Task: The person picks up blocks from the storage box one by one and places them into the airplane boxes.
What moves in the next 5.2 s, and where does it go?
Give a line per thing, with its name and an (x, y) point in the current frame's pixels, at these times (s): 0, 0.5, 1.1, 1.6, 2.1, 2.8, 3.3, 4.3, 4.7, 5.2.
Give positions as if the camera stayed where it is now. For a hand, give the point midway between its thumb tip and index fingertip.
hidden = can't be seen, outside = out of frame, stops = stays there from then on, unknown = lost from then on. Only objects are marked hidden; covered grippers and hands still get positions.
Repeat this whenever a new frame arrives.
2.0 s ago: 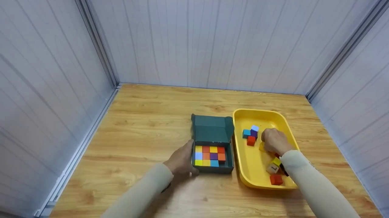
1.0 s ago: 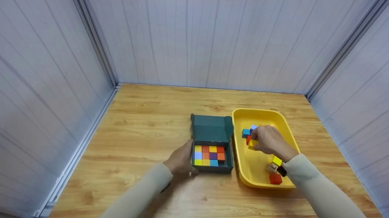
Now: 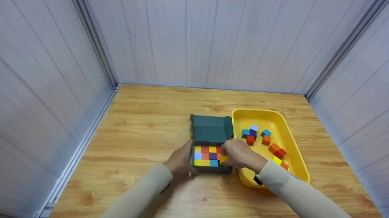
red block: (250, 140) (250, 140) (250, 140) (250, 140) (250, 140) (249, 140) (249, 140) (250, 141) (244, 141) (227, 145)
right hand: (222, 160) (220, 161) (218, 161) (228, 150) (245, 138) (248, 138) (249, 139) (250, 141) (243, 141) (226, 145)

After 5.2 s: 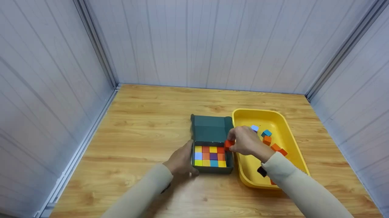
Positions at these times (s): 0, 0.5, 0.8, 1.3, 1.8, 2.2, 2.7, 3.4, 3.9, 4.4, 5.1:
red block: (228, 145) (214, 146) (209, 147) (201, 146) stops
right hand: (227, 145) (212, 146) (206, 146) (200, 145) (198, 145) (198, 143) (216, 132) (240, 124) (243, 131) (246, 131) (247, 126)

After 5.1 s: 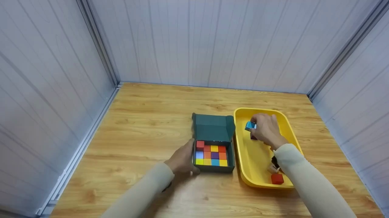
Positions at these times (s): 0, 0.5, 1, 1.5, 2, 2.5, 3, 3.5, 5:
teal block: (250, 126) (243, 126) (225, 136) (212, 144) (207, 145) stops
right hand: (249, 125) (241, 127) (223, 136) (210, 143) (206, 144) (207, 142) (221, 135) (240, 127) (254, 132)

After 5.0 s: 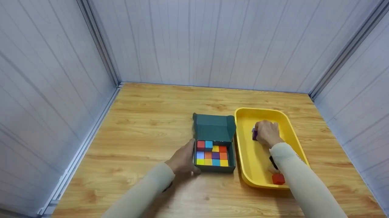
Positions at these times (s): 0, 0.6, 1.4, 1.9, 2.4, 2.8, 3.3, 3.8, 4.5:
dark purple block: (255, 134) (255, 131) (238, 139) (223, 144) (216, 146) stops
right hand: (255, 132) (255, 130) (236, 139) (221, 144) (214, 144) (212, 143) (221, 137) (241, 125) (255, 126)

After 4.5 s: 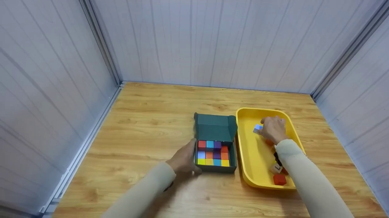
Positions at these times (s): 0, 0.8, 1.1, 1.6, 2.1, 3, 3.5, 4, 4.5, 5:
pale lavender-blue block: (258, 129) (257, 130) (257, 128) (255, 126) (249, 134) (225, 146) stops
right hand: (257, 126) (257, 131) (258, 129) (254, 126) (247, 134) (224, 145) (224, 142) (247, 132) (267, 127) (270, 134)

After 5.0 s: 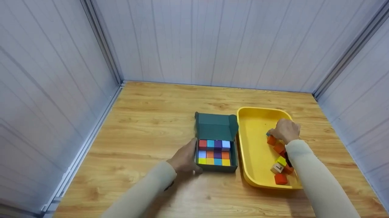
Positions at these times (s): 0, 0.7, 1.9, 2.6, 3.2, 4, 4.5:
teal block: (269, 134) (269, 132) (241, 138) (213, 148) (201, 150) stops
right hand: (271, 133) (270, 133) (238, 138) (207, 149) (200, 147) (232, 134) (261, 129)

